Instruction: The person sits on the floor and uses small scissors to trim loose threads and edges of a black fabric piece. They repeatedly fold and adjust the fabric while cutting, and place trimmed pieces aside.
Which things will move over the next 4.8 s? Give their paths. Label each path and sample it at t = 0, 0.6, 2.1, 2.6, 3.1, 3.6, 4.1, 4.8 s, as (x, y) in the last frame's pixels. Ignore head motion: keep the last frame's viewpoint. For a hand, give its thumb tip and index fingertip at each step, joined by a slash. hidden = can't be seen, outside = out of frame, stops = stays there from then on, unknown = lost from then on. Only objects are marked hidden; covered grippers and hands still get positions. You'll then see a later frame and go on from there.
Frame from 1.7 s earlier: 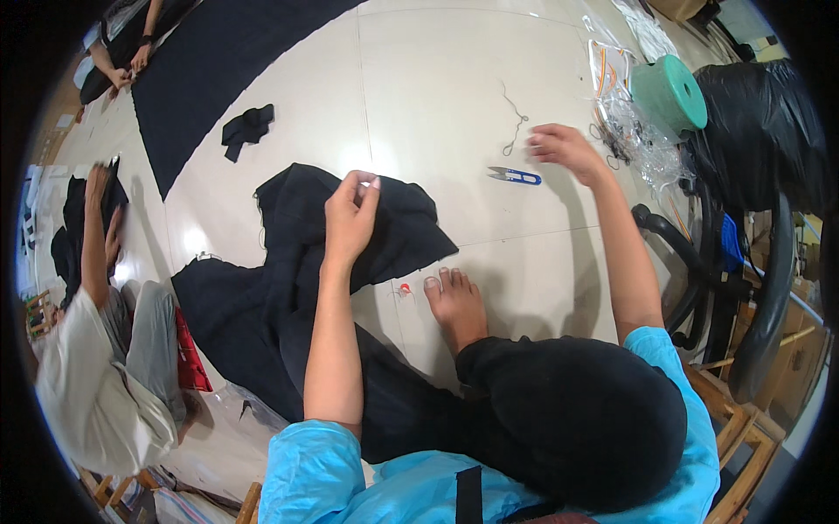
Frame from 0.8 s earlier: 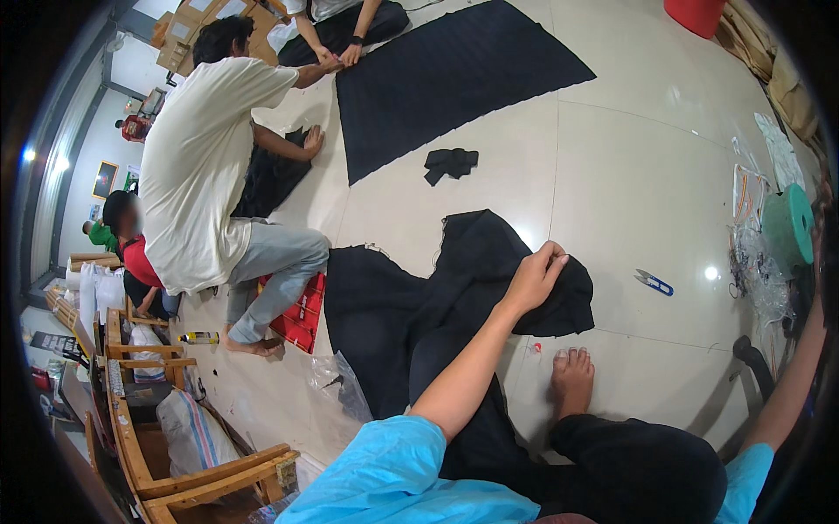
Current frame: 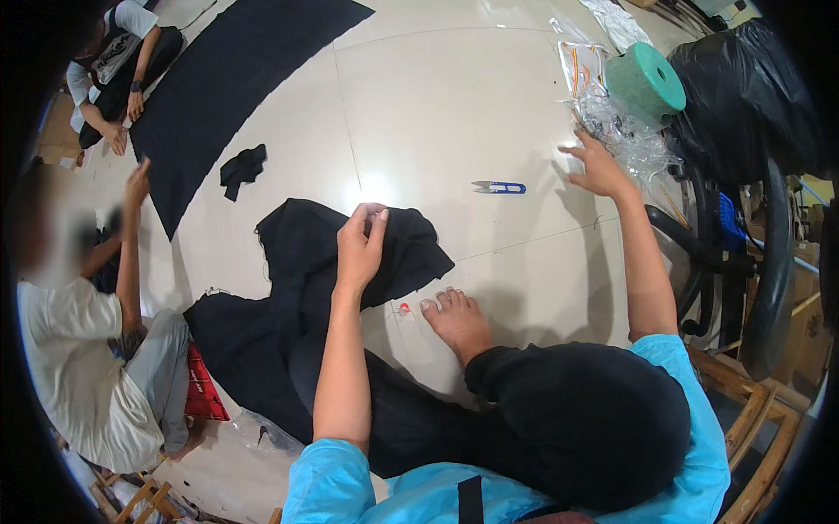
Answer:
left hand: (384, 212)/(382, 213) (419, 222)/(422, 214) (434, 220)/(448, 242) (437, 220)/(442, 210) (417, 214)/(417, 218) (451, 237)/(456, 238) (431, 225)/(424, 229) (431, 229)/(437, 212)
right hand: (568, 175)/(563, 148) (445, 254)/(457, 218) (437, 214)/(435, 206) (447, 206)/(449, 200) (438, 253)/(434, 238) (449, 218)/(459, 226) (440, 247)/(448, 251) (488, 225)/(487, 223)

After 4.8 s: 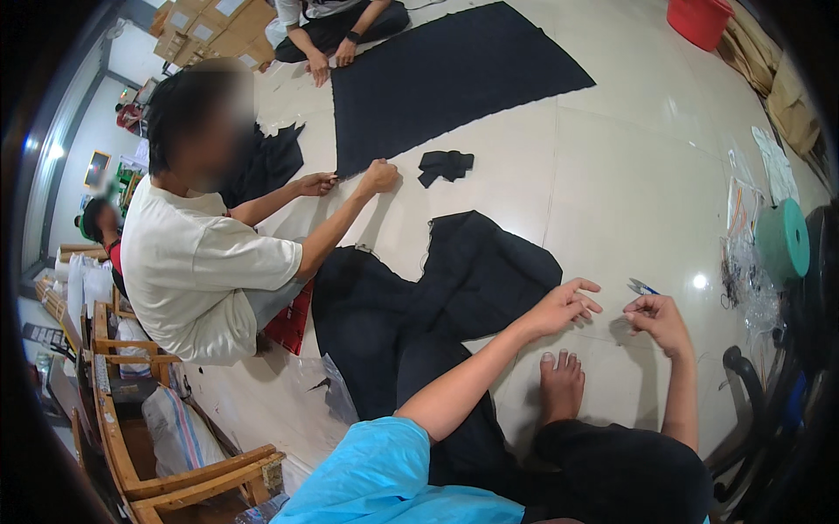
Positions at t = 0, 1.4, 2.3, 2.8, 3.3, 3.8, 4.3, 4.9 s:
black fabric piece: (433, 291) (443, 290) (463, 288) stops
small tangle of thread: hidden (619, 280) (595, 295) (585, 292) (615, 303) hidden hidden hidden
left hand: (586, 301)/(595, 289) (523, 244)/(507, 236) (602, 315)/(605, 290) (588, 288)/(591, 290) (594, 301)/(601, 298) (523, 251)/(502, 234) (564, 271)/(540, 256) (565, 297)/(559, 285)
right hand: (629, 319)/(629, 317) (636, 296)/(638, 286) (605, 290)/(602, 284) (591, 309)/(598, 277) (626, 301)/(625, 311) (768, 287)/(782, 281) (610, 309)/(621, 292) (596, 291)/(597, 281)

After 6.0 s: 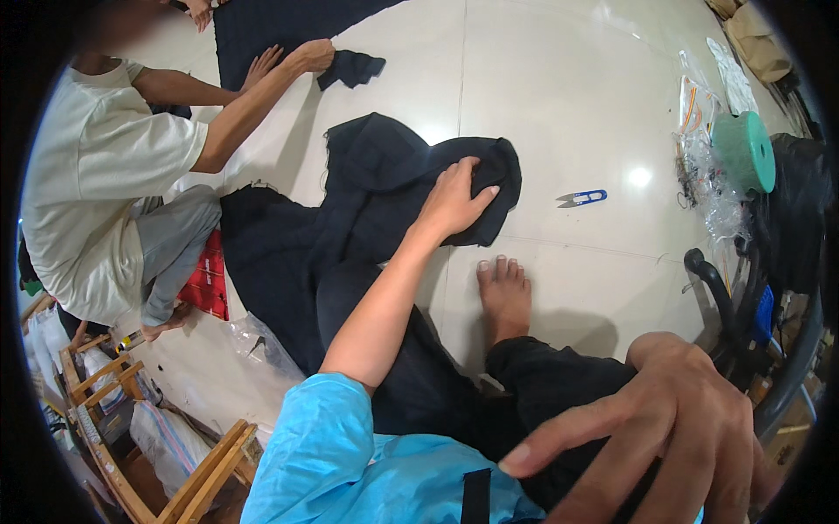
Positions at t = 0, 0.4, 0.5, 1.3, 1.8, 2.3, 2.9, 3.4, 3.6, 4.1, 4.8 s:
black fabric piece: (357, 210) (366, 209) (359, 212) (352, 212) (364, 204) (353, 213) (368, 207) (377, 205) stops
left hand: (499, 191)/(479, 163) (506, 204)/(489, 185) (503, 201)/(486, 187) (517, 199)/(504, 193) (520, 204)/(503, 174) (518, 206)/(510, 191) (534, 202)/(526, 186) (530, 194)/(533, 152) (525, 189)/(527, 159) (544, 224)/(545, 243) (535, 197)/(534, 196)

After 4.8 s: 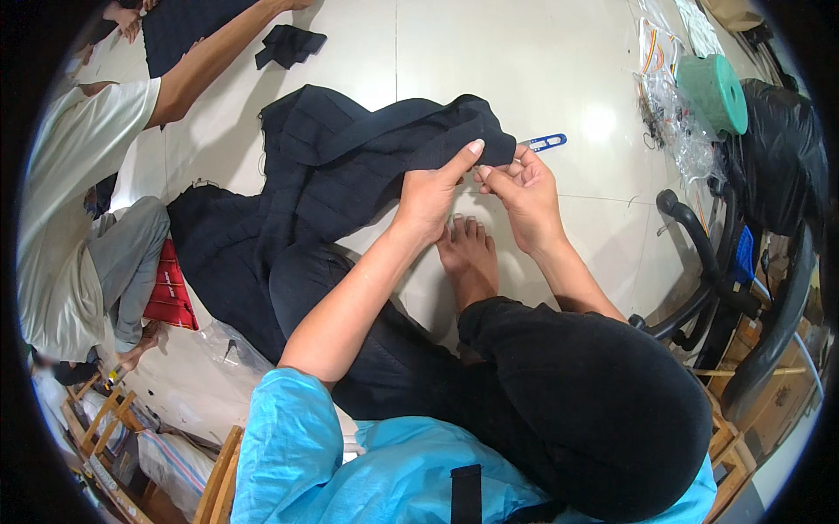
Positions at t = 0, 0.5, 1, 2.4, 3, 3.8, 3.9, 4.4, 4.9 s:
blue thread snips: (543, 141) (543, 141) (543, 141) (548, 147) (490, 177) stops
left hand: (479, 148)/(478, 148) (482, 152)/(481, 154) (482, 151)/(482, 158) (476, 149)/(477, 160) (462, 134)/(477, 146) stops
right hand: (486, 167)/(493, 151) (488, 169)/(493, 153) (493, 159)/(493, 155) (536, 164)/(539, 153) (496, 176)/(476, 190) (496, 167)/(481, 189) stops

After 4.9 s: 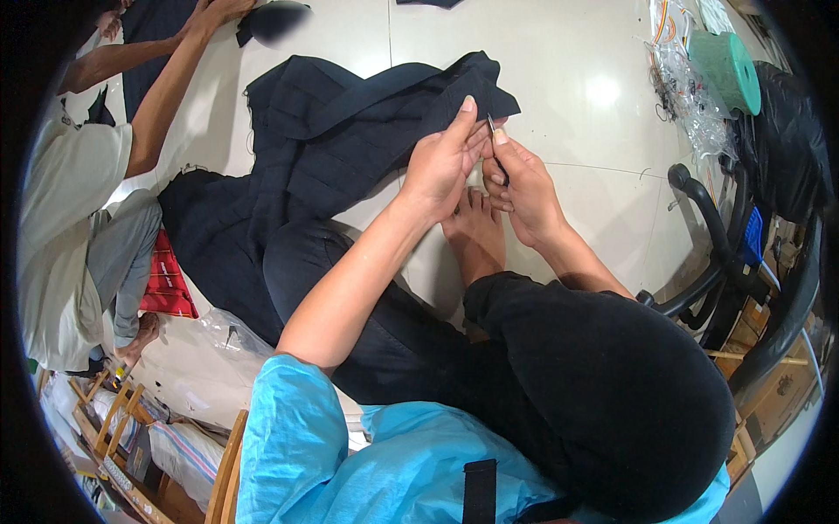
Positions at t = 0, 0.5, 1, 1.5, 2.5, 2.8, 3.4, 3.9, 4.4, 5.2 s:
black fabric piece: (296, 173) (294, 172) (296, 171) (298, 171) (330, 177) (309, 190) (298, 187) (293, 184) (299, 183) (301, 185)
blue thread snips: (496, 141) (514, 158) (537, 117) (547, 110) (558, 159) (501, 127) (505, 58) (500, 68) (507, 65) (524, 71)
left hand: (468, 97)/(495, 113) (465, 96)/(490, 116) (486, 117)/(489, 135) (496, 120)/(496, 138) (320, 93)/(288, 90) (475, 110)/(448, 101) (469, 146)/(457, 55) (425, 85)/(428, 78) (439, 84)/(431, 68) (412, 71)/(415, 84)
right hand: (500, 132)/(491, 157) (520, 136)/(498, 154) (504, 110)/(501, 133) (512, 114)/(512, 128) (544, 163)/(560, 149) (466, 146)/(486, 89) (484, 50)/(474, 86) (451, 94)/(462, 53) (468, 71)/(463, 88) (480, 81)/(481, 86)

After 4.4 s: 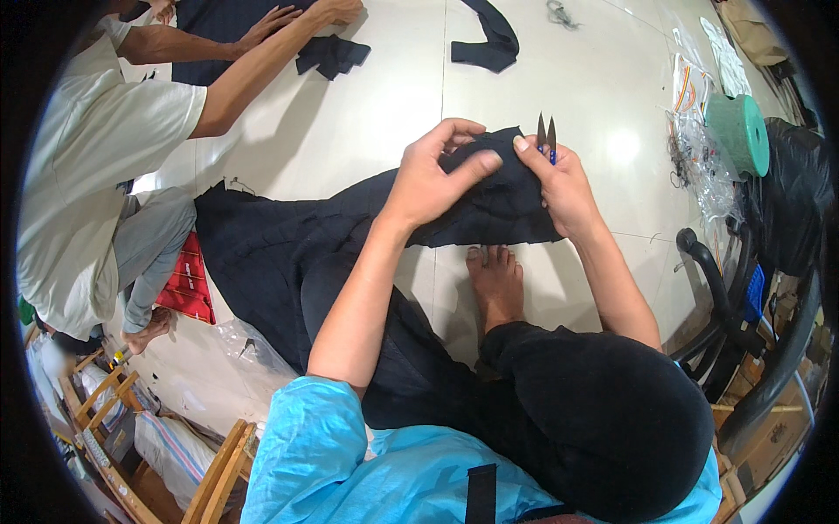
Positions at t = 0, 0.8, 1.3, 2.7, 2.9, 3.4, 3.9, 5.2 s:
black fabric piece: (351, 223) (351, 223) (353, 222) (356, 225) (357, 223) (357, 219) (413, 202) (354, 214)
blue thread snips: (547, 141) (560, 147) (502, 185) (500, 178) (502, 179) (517, 138) (554, 122) (551, 129)
left hand: (488, 153)/(481, 135) (464, 135)/(463, 146) (470, 129)/(475, 147) (473, 132)/(477, 144) (467, 129)/(475, 143) (453, 125)/(462, 145) (409, 116)/(418, 131) (447, 124)/(449, 133)
right hand: (513, 143)/(506, 157) (521, 152)/(521, 156) (512, 155)/(485, 194) (501, 154)/(492, 188) (507, 155)/(494, 188) (493, 150)/(496, 155) (518, 128)/(527, 137) (528, 124)/(521, 128)

